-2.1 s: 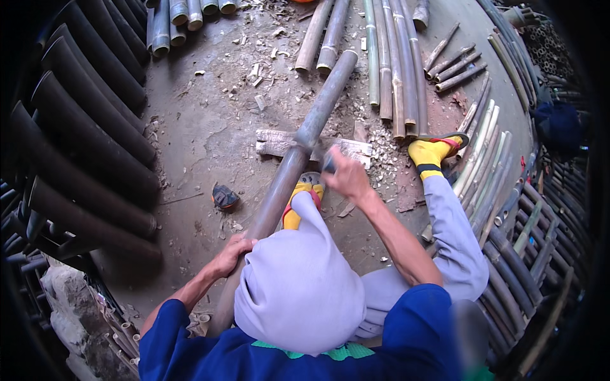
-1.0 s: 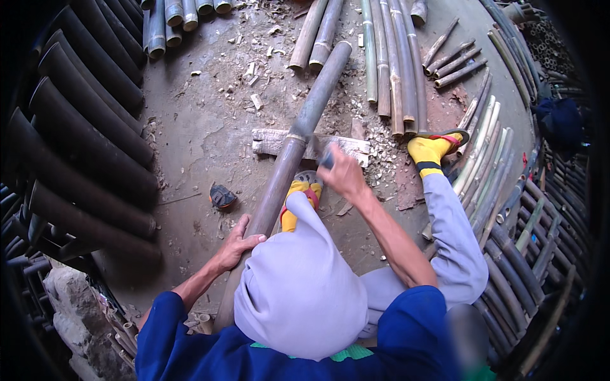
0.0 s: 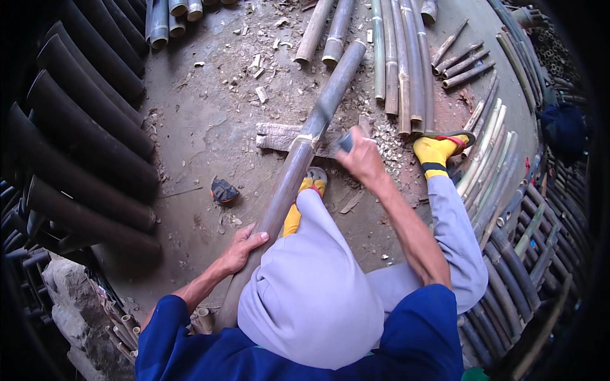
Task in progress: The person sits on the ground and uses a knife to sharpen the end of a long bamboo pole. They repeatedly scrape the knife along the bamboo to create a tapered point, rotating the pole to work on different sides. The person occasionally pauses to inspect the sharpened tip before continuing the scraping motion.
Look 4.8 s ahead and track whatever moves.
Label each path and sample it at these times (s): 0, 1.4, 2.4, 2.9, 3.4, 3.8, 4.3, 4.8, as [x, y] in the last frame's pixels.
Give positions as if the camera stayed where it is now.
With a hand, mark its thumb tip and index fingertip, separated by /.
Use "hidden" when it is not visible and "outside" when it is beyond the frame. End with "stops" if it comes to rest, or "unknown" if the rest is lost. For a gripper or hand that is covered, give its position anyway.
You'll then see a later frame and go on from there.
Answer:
dark brown bamboo pole: [291, 176] [293, 175] [291, 173] [291, 173] [291, 172] [270, 163] [197, 140] [167, 286]
long knife with grey handle: [330, 124] [279, 155] [327, 134] [329, 119] [317, 141] [355, 104] [342, 110] [320, 100]
left hand: [266, 236]/[270, 230] [264, 226]/[270, 223] [262, 229]/[270, 225] [265, 229]/[270, 228] [262, 229]/[275, 233] [214, 214]/[232, 190] [148, 190]/[140, 149] [139, 376]/[59, 308]
right hand: [338, 148]/[349, 140] [322, 186]/[331, 176] [329, 158]/[342, 151] [334, 154]/[344, 150] [326, 170]/[336, 160] [349, 151]/[362, 145] [341, 170]/[356, 153] [324, 165]/[343, 142]

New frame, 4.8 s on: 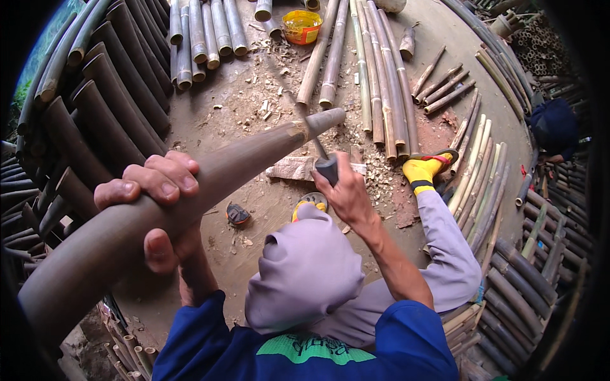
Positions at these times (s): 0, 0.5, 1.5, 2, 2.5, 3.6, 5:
dark brown bamboo pole: [215, 174] [234, 178] [247, 144] [374, 25] [419, 174] hidden hidden
long knife with grey handle: [307, 124] [314, 121] [343, 177] [343, 184] stops
grey-brown bamboo pole: hidden hidden [503, 203] [503, 203] [503, 203] [503, 203] [484, 237]
left hand: [159, 258]/[127, 186] [181, 258]/[148, 192] [137, 193]/[128, 140] outside [434, 221]/[447, 222] [462, 377]/outside [377, 174]/[374, 165]
right hand: [315, 174]/[328, 157] [324, 178]/[336, 168] [341, 216]/[356, 208] [404, 196]/[414, 184] [452, 295]/[483, 277] [425, 185]/[427, 175] [438, 282]/[445, 283]

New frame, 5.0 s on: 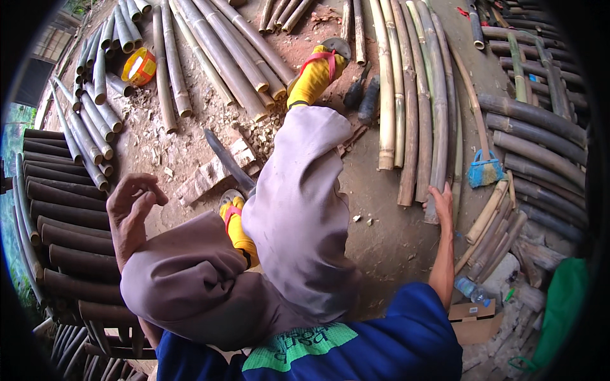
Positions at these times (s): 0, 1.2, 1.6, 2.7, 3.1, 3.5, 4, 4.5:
long knife with grey handle: [234, 170] [234, 170] [234, 170] [252, 160] [229, 131] [241, 126] [240, 145] [230, 139]
grey-brown bamboo pole: [441, 110] [450, 115] [435, 50] [146, 216] [147, 202] [148, 204] [148, 203] [151, 210]
left hand: [153, 196]/[155, 185] [138, 196]/[141, 183] [130, 159]/[139, 136] [71, 239]/[69, 232] [84, 203]/[81, 195] [83, 202]/[78, 193] [85, 200]/[81, 195] [87, 219]/[79, 201]
right hand: [430, 188]/[441, 182] [449, 207]/[451, 204] [452, 174]/[475, 145] [265, 204]/[276, 192] [247, 183]/[261, 168] [246, 179]/[259, 172] stops

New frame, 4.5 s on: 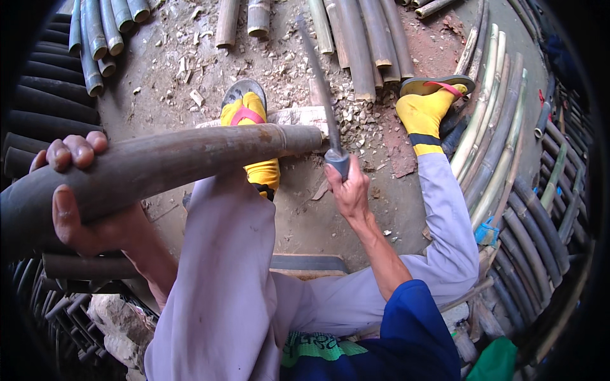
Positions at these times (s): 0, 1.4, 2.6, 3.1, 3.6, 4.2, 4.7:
long knife with grey handle: [325, 100] [321, 105] [325, 106] [345, 87] [312, 105] [339, 86] [335, 99]
grey-brown bamboo pole: [173, 157] [171, 154] [179, 170] [177, 163] [171, 171] [177, 158] [175, 174]
left hand: [64, 204]/[49, 150] [50, 215]/[40, 151] [66, 256]/[35, 190] [41, 228]/[29, 177] [54, 258]/[28, 198] [44, 228]/[32, 181] [57, 263]/[27, 199]

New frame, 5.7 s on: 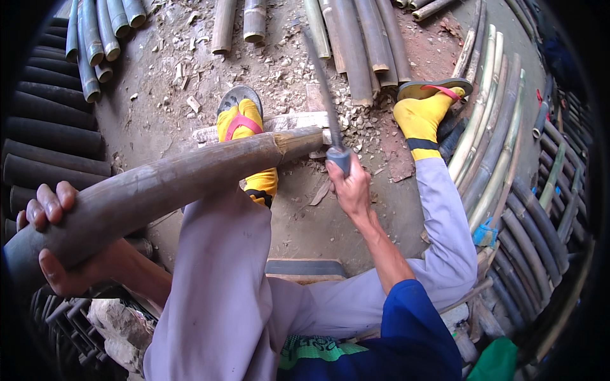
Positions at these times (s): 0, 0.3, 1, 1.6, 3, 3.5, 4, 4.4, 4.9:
long knife with grey handle: [326, 100] [317, 112] [308, 119] [380, 125] [297, 139] [295, 130] [303, 124] [263, 161] [267, 144]
grey-brown bamboo pole: [173, 183] [173, 185] [169, 181] [89, 237] [148, 298] [141, 296] [142, 285] [134, 272] [138, 273]
left hand: [52, 267]/[27, 215] [58, 275]/[28, 224] [44, 234]/[37, 196] [56, 286]/[49, 235] [121, 356]/[75, 323] [115, 365]/[69, 309] [107, 349]/[73, 312] [82, 332]/[63, 293] [104, 359]/[64, 293]
right hand: [329, 159]/[336, 157] [327, 160]/[337, 158] [321, 166]/[331, 162] [351, 196]/[361, 187] [294, 189]/[313, 177] [288, 191]/[306, 179] [293, 182]/[310, 172] [277, 201]/[295, 177] [274, 200]/[292, 185]

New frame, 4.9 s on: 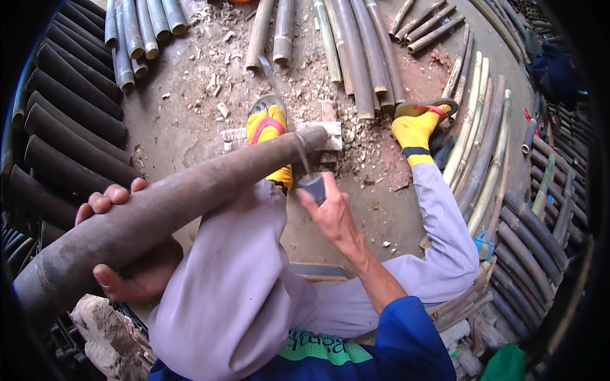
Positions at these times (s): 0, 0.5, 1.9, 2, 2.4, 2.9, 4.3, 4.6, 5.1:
long knife with grey handle: [295, 138] [296, 134] [294, 142] [307, 115] [285, 144] [296, 129] [300, 151] [311, 124] [331, 105]
grey-brown bamboo pole: [181, 198] [182, 200] [183, 193] [186, 191] [185, 188] [188, 187] [179, 180] [173, 165] [216, 141]
left hand: [103, 282]/[83, 206] [101, 271]/[88, 212] [89, 262]/[84, 208] [92, 251]/[90, 207] [85, 247]/[84, 209] [88, 261]/[80, 197] [86, 241]/[85, 204] [77, 241]/[71, 193] [187, 169]/[231, 148]
right hand: [296, 183]/[311, 176] [301, 175]/[316, 168] [297, 179]/[313, 170] [299, 170]/[315, 163] [299, 179]/[313, 170] [303, 172]/[319, 163] [293, 169]/[308, 164] [302, 173]/[315, 166] [322, 166]/[332, 162]

